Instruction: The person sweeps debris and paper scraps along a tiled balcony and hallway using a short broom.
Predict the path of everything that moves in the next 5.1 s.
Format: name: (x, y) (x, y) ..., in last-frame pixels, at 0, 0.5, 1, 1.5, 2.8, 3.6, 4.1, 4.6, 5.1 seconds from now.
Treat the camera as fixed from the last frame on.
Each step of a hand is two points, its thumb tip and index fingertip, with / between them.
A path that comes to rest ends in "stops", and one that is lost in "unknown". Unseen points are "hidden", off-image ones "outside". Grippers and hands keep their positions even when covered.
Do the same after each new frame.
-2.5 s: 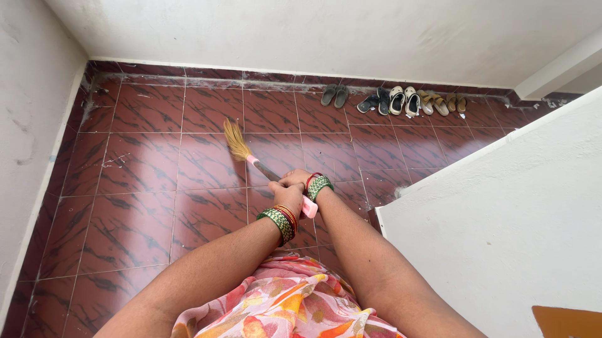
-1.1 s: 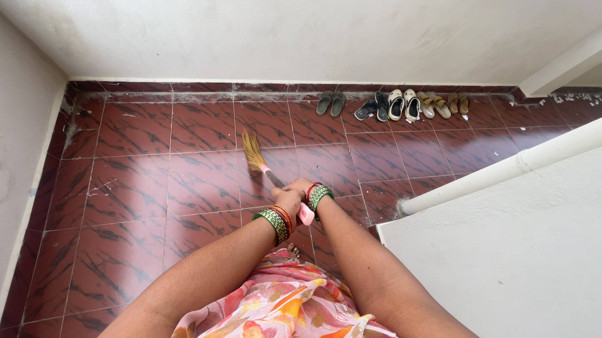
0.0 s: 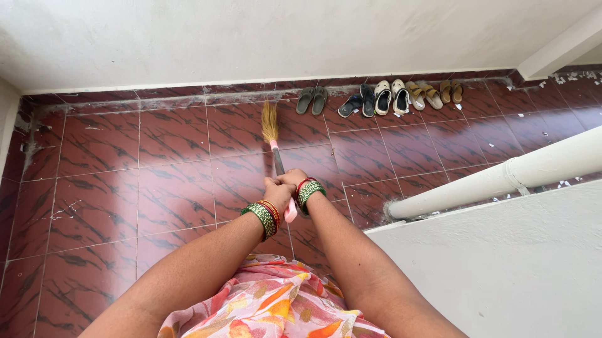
short straw broom with pink handle: (275, 147) (285, 162) (322, 156) (277, 129) (241, 97) (294, 125) (296, 136) (315, 148) (318, 148)
left hand: (294, 187)/(281, 181) (310, 189)/(293, 180) (328, 184)/(316, 175) (295, 162)/(283, 154) (242, 113)/(235, 109) (293, 150)/(286, 144) (316, 161)/(303, 156) (327, 168)/(315, 159) (344, 186)/(327, 179)
right hand: (274, 181)/(278, 183) (287, 184)/(290, 190) (310, 176)/(312, 180) (278, 157)/(283, 161) (239, 120)/(245, 127) (287, 149)/(290, 155) (303, 170)/(307, 173) (312, 167)/(315, 172) (324, 182)/(326, 186)

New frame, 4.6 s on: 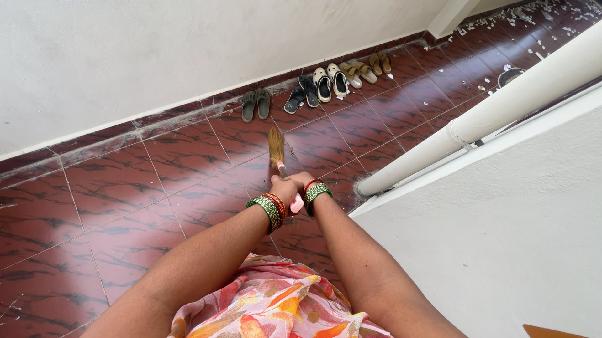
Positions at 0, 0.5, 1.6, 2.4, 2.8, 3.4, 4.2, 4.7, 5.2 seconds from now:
short straw broom with pink handle: (281, 167) (285, 168) (296, 171) (274, 145) (247, 142) (245, 120) (282, 101) (279, 94) (296, 82)
left hand: (301, 187)/(285, 179) (323, 201)/(304, 197) (328, 213)/(313, 208) (283, 170)/(271, 164) (263, 159)/(250, 152) (251, 145)/(242, 138) (278, 112)/(270, 109) (286, 104)/(275, 103) (288, 101)/(281, 99)
right hand: (283, 184)/(287, 187) (300, 197)/(302, 199) (306, 206)/(310, 207) (272, 169)/(281, 170) (254, 156)/(258, 160) (247, 147)/(254, 152) (272, 119)/(275, 125) (276, 110)/(278, 117) (279, 99)/(282, 107)

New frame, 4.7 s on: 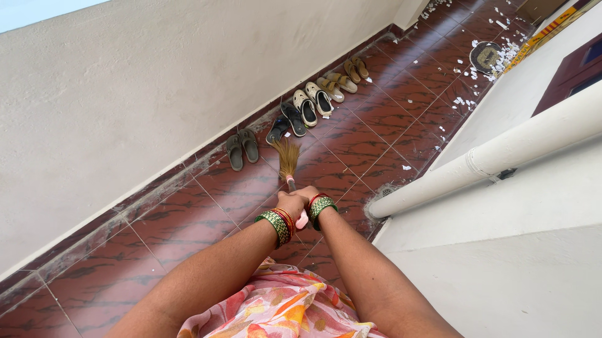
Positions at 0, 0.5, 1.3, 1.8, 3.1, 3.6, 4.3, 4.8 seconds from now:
short straw broom with pink handle: (290, 178) (306, 163) (289, 198) (263, 245) (326, 274) (338, 288) (369, 310) (329, 337)
left hand: (307, 201)/(290, 195) (307, 194)/(294, 186) (295, 233)/(283, 224) (297, 288)/(278, 275) (369, 327)/(345, 308) outside outside outside
right hand: (287, 192)/(290, 197) (291, 185)/(296, 191) (280, 219)/(286, 222) (281, 267)/(281, 263) (335, 295)/(338, 295) (352, 316)/(353, 311) (371, 337)/(373, 333) outside

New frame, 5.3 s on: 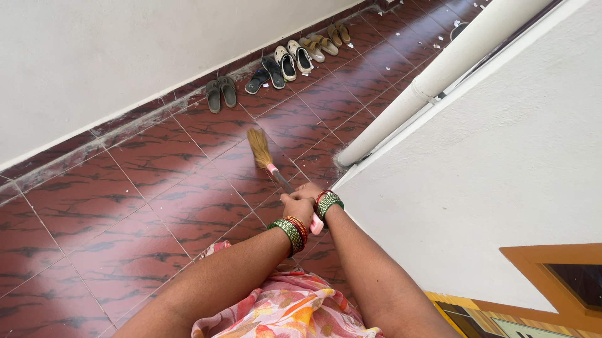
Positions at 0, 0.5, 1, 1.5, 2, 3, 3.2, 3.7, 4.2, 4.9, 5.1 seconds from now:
short straw broom with pink handle: (274, 170) (232, 139) (209, 148) (235, 112) (220, 83) (235, 58) (236, 58) (230, 49) (222, 49) (247, 66) (256, 68)
left hand: (311, 201)/(293, 197) (283, 180)/(266, 179) (251, 156)/(233, 159) (245, 142)/(237, 138) (234, 123)/(225, 119) (253, 67)/(241, 71) (254, 67)/(242, 71) (251, 58)/(240, 65) (247, 58)/(236, 69) (271, 68)/(261, 75) (280, 69)/(270, 75)
right hand: (289, 198)/(294, 200) (262, 180)/(263, 172) (242, 169)/(243, 170) (239, 144)/(247, 147) (228, 122)/(239, 116) (242, 87)/(244, 86) (242, 85)/(246, 90) (238, 82)/(243, 86) (235, 80)/(244, 83) (257, 96)/(264, 100) (268, 96)/(274, 101)

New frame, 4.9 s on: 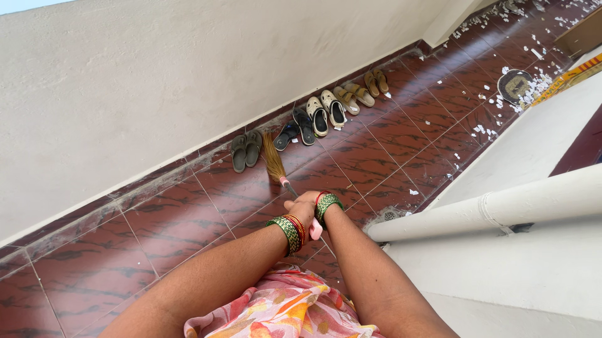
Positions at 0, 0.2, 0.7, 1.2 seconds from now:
short straw broom with pink handle: (284, 180) (295, 184) (317, 192) (339, 189)
left hand: (315, 200)/(301, 201) (327, 205)/(312, 204) (345, 214)/(330, 209) (352, 220)/(336, 212)
right hand: (292, 209)/(299, 210) (305, 210)/(311, 211) (323, 212)/(328, 212) (328, 211)/(330, 213)

